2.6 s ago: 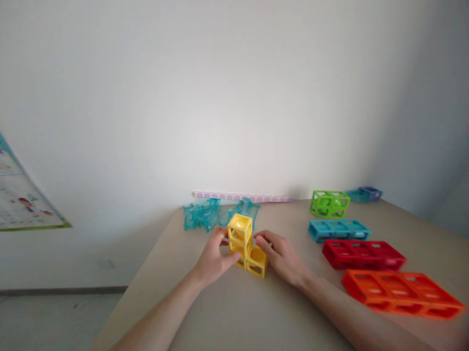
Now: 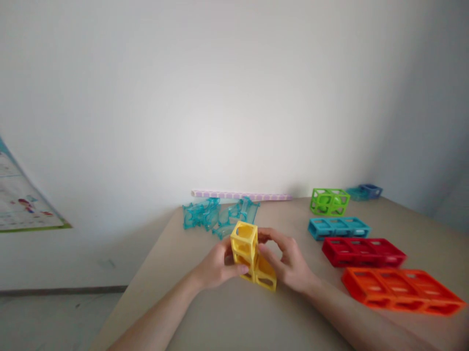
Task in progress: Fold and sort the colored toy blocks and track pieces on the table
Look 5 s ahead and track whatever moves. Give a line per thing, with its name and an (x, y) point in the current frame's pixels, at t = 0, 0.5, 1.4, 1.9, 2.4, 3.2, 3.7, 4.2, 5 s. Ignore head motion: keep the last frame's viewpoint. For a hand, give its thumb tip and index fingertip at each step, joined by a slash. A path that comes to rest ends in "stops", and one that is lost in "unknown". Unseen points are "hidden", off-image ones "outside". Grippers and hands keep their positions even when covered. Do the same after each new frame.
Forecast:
yellow folding cube block: (251, 256) (251, 255) (249, 246) (247, 248) (235, 242) (246, 252) (248, 255) (248, 254) (247, 251)
left hand: (250, 270)/(250, 242) (252, 275)/(250, 250) (244, 258)/(243, 240) (243, 262)/(242, 238) (229, 235)/(221, 216) (249, 270)/(243, 236) (250, 270)/(246, 239) (250, 270)/(245, 239) (249, 266)/(242, 234)
right hand: (261, 246)/(253, 237) (252, 254)/(252, 238) (278, 244)/(266, 232) (279, 254)/(266, 253) (267, 251)/(257, 246) (249, 252)/(249, 234) (252, 249)/(250, 235) (258, 239)/(251, 227) (261, 238)/(250, 229)

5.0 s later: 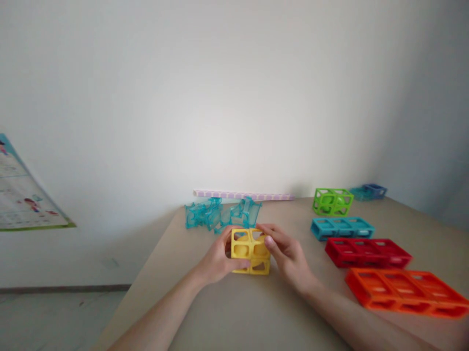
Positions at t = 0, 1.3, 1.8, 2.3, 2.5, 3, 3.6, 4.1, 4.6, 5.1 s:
yellow folding cube block: (250, 251) (241, 252) (251, 236) (248, 237) (248, 237) (244, 243) (235, 238) (244, 241) (246, 247) (256, 242)
left hand: (252, 266)/(245, 233) (239, 239)/(239, 232) (237, 234)/(239, 228) (235, 233)/(236, 225) (234, 233)/(236, 225) (244, 252)/(236, 223) (234, 233)/(226, 219) (240, 240)/(229, 219) (245, 251)/(235, 227) (247, 252)/(246, 242)
right hand: (264, 238)/(253, 228) (250, 255)/(244, 236) (262, 230)/(254, 229) (261, 232)/(254, 231) (261, 232)/(254, 229) (255, 253)/(249, 234) (252, 252)/(252, 223) (253, 252)/(254, 223) (259, 259)/(255, 224) (266, 239)/(260, 225)

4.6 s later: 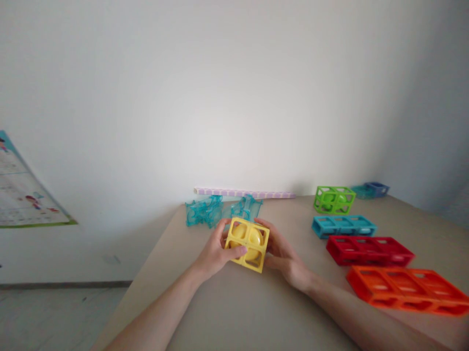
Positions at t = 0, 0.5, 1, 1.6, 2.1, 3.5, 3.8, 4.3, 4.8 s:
yellow folding cube block: (247, 245) (258, 241) (274, 234) (284, 217) (302, 205) (290, 199) (288, 198) (279, 198) (279, 198)
left hand: (246, 248)/(236, 225) (249, 250)/(247, 239) (249, 254)/(252, 236) (250, 255)/(252, 238) (250, 257)/(252, 242) (249, 257)/(253, 247) (249, 257)/(253, 247) (247, 255)/(252, 247) (230, 242)/(234, 225)
right hand: (260, 257)/(256, 222) (268, 237)/(261, 223) (265, 232)/(259, 223) (275, 236)/(266, 213) (278, 223)/(276, 213) (281, 218)/(275, 199) (278, 221)/(270, 203) (277, 226)/(265, 205) (262, 233)/(250, 222)

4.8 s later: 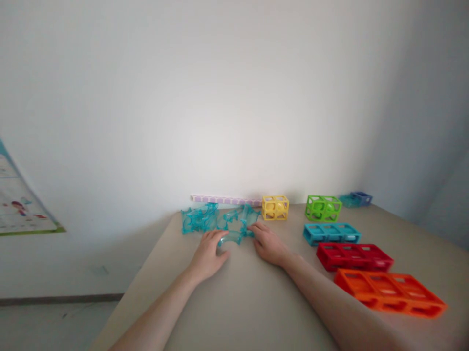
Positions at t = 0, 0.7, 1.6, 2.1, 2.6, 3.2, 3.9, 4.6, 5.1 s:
curved clear teal track piece: (230, 237) (230, 242) (228, 261) (228, 261) (234, 262) stops
straight clear teal track piece: (251, 220) (250, 223) (254, 223) (256, 218) (251, 217) (241, 226) (234, 223) (230, 231) (234, 227)
straight clear teal track piece: (243, 220) (242, 224) (239, 224) (239, 222) (236, 222) (232, 228) (226, 228) stops
left hand: (225, 250)/(229, 232) (223, 243)/(225, 239) (227, 240)/(226, 244) (230, 244)/(228, 242) (232, 252)/(230, 231) (232, 245)/(233, 230) (222, 233)/(225, 230) (219, 229)/(211, 216) (217, 225)/(224, 223)
right hand: (256, 240)/(245, 230) (248, 237)/(247, 235) (258, 229)/(255, 222) (262, 218)/(256, 213) (256, 223)/(249, 212) (246, 237)/(239, 223) (243, 242)/(237, 223) (242, 237)/(236, 223) (243, 242)/(239, 223)

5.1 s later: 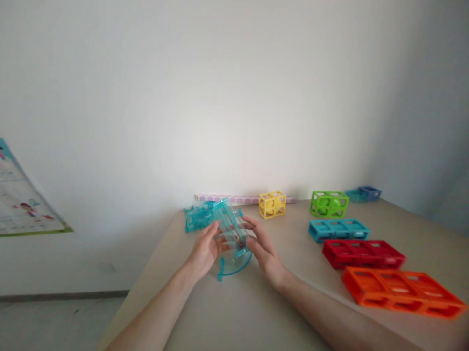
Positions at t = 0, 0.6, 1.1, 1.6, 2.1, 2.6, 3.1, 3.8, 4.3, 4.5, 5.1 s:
curved clear teal track piece: (236, 264) (236, 264) (236, 264) (236, 264) (236, 264) (236, 264) (238, 260) (239, 259) (237, 244) (238, 241) (251, 227)
straight clear teal track piece: (237, 225) (239, 223) (234, 227) (235, 228) (237, 231) (259, 222) (276, 228) (284, 228) stops
straight clear teal track piece: (226, 229) (218, 227) (218, 231) (224, 233) (228, 235) (252, 224) (271, 229) (281, 224) stops
left hand: (220, 223)/(227, 221) (224, 226)/(224, 227) (225, 228)/(225, 226) (229, 230)/(225, 217) (236, 238)/(232, 220) (245, 259)/(246, 242) (244, 270)/(249, 252) (243, 269)/(250, 253) (238, 250)/(236, 232) (231, 232)/(233, 231) (213, 230)/(211, 229)
right hand: (246, 240)/(242, 221) (246, 237)/(249, 215) (238, 246)/(234, 223) (236, 247)/(230, 230) (240, 243)/(234, 230) (267, 231)/(263, 222) (279, 238)/(277, 235) (282, 224)/(275, 223) (263, 234)/(251, 218) (243, 246)/(241, 234) (248, 232)/(259, 243)

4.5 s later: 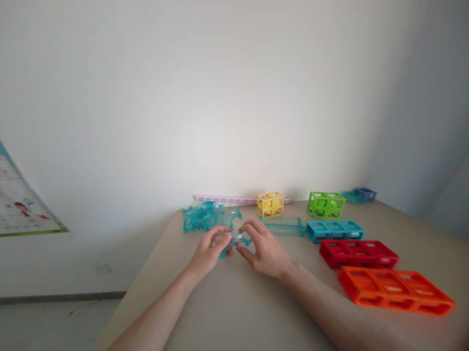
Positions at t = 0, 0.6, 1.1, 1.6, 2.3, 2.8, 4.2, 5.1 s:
curved clear teal track piece: (236, 241) (250, 227) (251, 225) (251, 227) (249, 232) (252, 226) (252, 224) (246, 231)
straight clear teal track piece: (218, 218) (216, 223) (211, 219) (220, 232) (220, 233) (217, 232) (221, 230) (223, 222)
curved clear teal track piece: (230, 218) (230, 218) (230, 218) (230, 218) (230, 218) (230, 218) (231, 242) (221, 237)
left hand: (229, 232)/(231, 231) (212, 230)/(210, 229) (205, 221)/(198, 225) (214, 235)/(209, 238) (212, 230)/(212, 228) (235, 252)/(233, 224) (230, 246)/(226, 238) (223, 251)/(229, 226)
right hand: (241, 246)/(239, 234) (246, 232)/(257, 243) (248, 230)/(258, 246) (247, 232)/(258, 248) (245, 237)/(243, 237) (252, 228)/(250, 229) (252, 232)/(255, 239) (247, 236)/(252, 244)

